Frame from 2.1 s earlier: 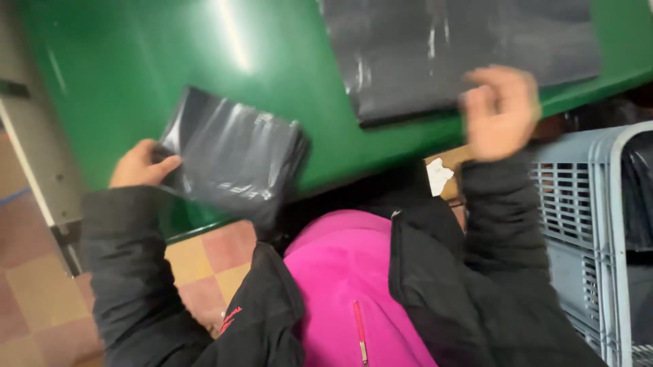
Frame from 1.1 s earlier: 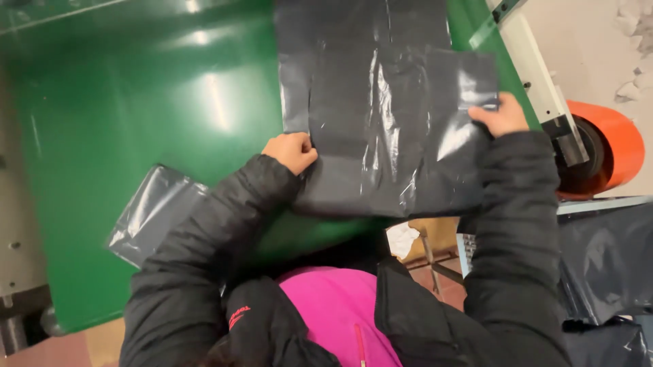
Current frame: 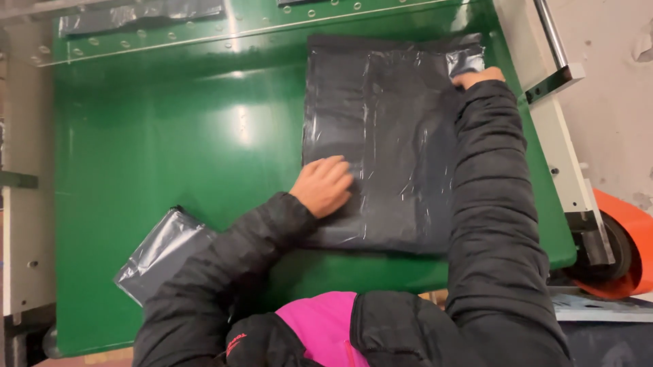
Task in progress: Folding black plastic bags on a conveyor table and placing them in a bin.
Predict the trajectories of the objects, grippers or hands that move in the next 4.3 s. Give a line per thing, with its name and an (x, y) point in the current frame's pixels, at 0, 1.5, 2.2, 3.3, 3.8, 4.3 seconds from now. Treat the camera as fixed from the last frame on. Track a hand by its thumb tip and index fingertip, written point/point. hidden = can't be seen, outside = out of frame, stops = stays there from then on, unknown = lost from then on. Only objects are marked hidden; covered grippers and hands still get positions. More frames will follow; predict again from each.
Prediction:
stack of black plastic bags: (163, 253) (163, 253) (163, 253) (163, 253) (191, 262) (207, 295)
stack of black plastic bags: (386, 145) (382, 203) (393, 245) (226, 215) (178, 236) (221, 287)
left hand: (342, 189)/(344, 175) (316, 250)/(324, 222) (369, 210)/(360, 231) unknown
right hand: (455, 79)/(476, 82) (501, 223)/(479, 196) (398, 298)/(392, 289) (274, 231)/(279, 204) (216, 246)/(224, 228) (262, 290)/(273, 260)

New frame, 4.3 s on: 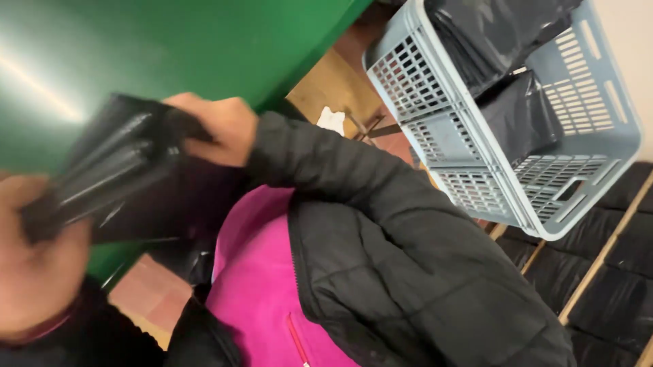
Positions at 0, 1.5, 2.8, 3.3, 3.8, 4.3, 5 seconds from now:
stack of black plastic bags: hidden (30, 206) outside outside outside outside outside
left hand: (70, 207)/(48, 189) (135, 272)/(91, 266) outside outside outside outside outside
right hand: (188, 145)/(164, 98) (352, 87)/(335, 86) (78, 41)/(48, 25) outside outside unknown

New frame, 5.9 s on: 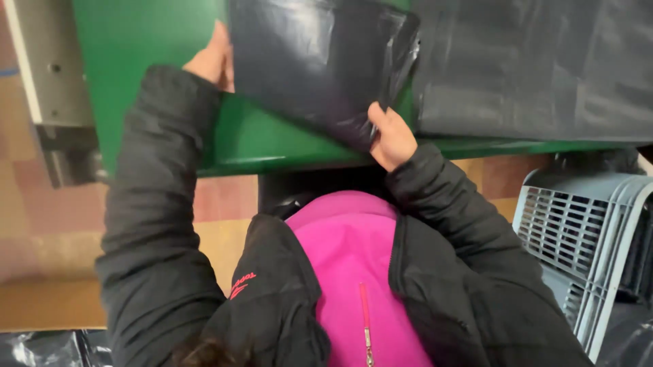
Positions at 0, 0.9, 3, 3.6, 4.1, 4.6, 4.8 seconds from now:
stack of black plastic bags: (321, 66) (360, 82) stops
stack of black plastic bags: (536, 66) (569, 8) outside outside (567, 12) (576, 26) (576, 32)
left hand: (239, 31)/(257, 74) (460, 17)/outside outside outside (491, 95)/(477, 89) outside outside
right hand: (372, 108)/(353, 99) outside outside outside (517, 91)/(515, 65) (614, 74)/(590, 61) (593, 75)/(573, 62)

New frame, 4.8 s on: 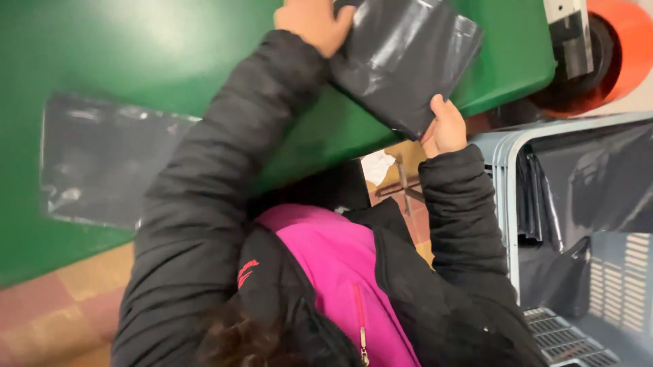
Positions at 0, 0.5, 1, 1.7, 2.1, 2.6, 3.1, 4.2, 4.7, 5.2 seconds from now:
stack of black plastic bags: (112, 163) (112, 163) (112, 163) (50, 197) (76, 269) (513, 236) hidden hidden hidden hidden
stack of black plastic bags: (406, 61) (302, 59) (146, 95) (132, 138) (169, 186) (517, 228) (543, 290) hidden hidden hidden
stack of black plastic bags: hidden hidden hidden hidden hidden hidden hidden (399, 10) outside outside
left hand: (351, 8)/(330, 5) (241, 78)/(201, 56) (70, 72)/(28, 63) (68, 110)/(44, 80) (106, 198)/(82, 165) (188, 257)/(181, 244) (209, 225)/(213, 223) (26, 306)/(57, 276) outside outside
right hand: (435, 96)/(420, 82) (364, 93)/(337, 75) (201, 96)/(199, 59) (177, 126)/(167, 60) (235, 187)/(233, 146) (563, 256)/(567, 244) (541, 327)/(549, 321) (493, 128)/(457, 130) (164, 27)/outside (165, 93)/(162, 45)

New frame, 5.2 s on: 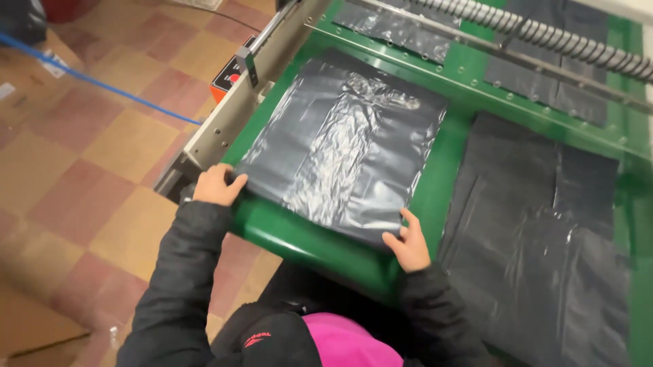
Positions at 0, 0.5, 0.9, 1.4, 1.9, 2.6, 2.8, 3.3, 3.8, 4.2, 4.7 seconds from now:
stack of black plastic bags: (342, 148) (329, 170) (332, 157) (338, 163) (345, 155) (346, 176) (345, 187) (349, 208) (359, 205) (312, 212) (298, 233)
stack of black plastic bags: (536, 240) (536, 240) (536, 240) (536, 240) (536, 240) (536, 240) (536, 240) (536, 240) (536, 240) (536, 240) (510, 255)
left hand: (243, 177)/(228, 169) (233, 168)/(227, 170) (237, 164)/(226, 156) (242, 176)/(233, 165) (351, 145)/(353, 129) (271, 100)/(285, 106) (272, 193)/(273, 164) (271, 246)/(267, 240) (307, 165)/(313, 172) (283, 189)/(271, 165) (477, 167)/(472, 145)
right hand: (386, 236)/(401, 210) (411, 183)/(431, 174) (417, 160)/(436, 152) (417, 131)/(436, 118) (416, 107)/(427, 97) (404, 234)/(401, 227) (399, 247)/(395, 241) (306, 262)/(310, 233) (385, 249)/(372, 235) (439, 321)/(426, 300) (575, 366)/outside

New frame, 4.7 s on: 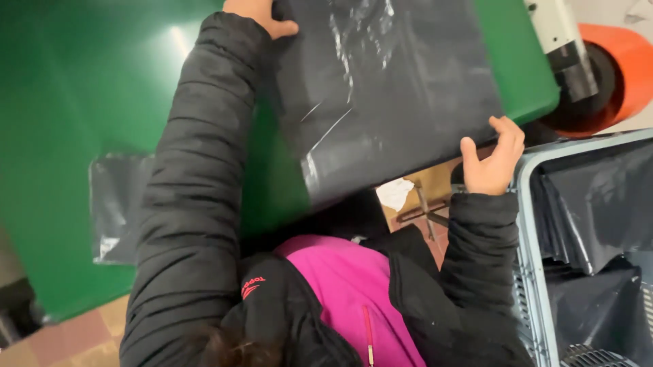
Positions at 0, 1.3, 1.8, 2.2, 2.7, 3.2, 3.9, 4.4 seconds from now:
stack of black plastic bags: (388, 87) (331, 68) (314, 61) (365, 74) (363, 101) (372, 94) (418, 116) (407, 100)
left hand: (296, 22)/outside outside (302, 100)/(312, 62) (287, 102)/(295, 62) (249, 91)/(251, 74) (325, 176)/(318, 168) (358, 105)/(353, 103) (342, 84)/(326, 78)
right hand: (465, 144)/(492, 121) outside unknown

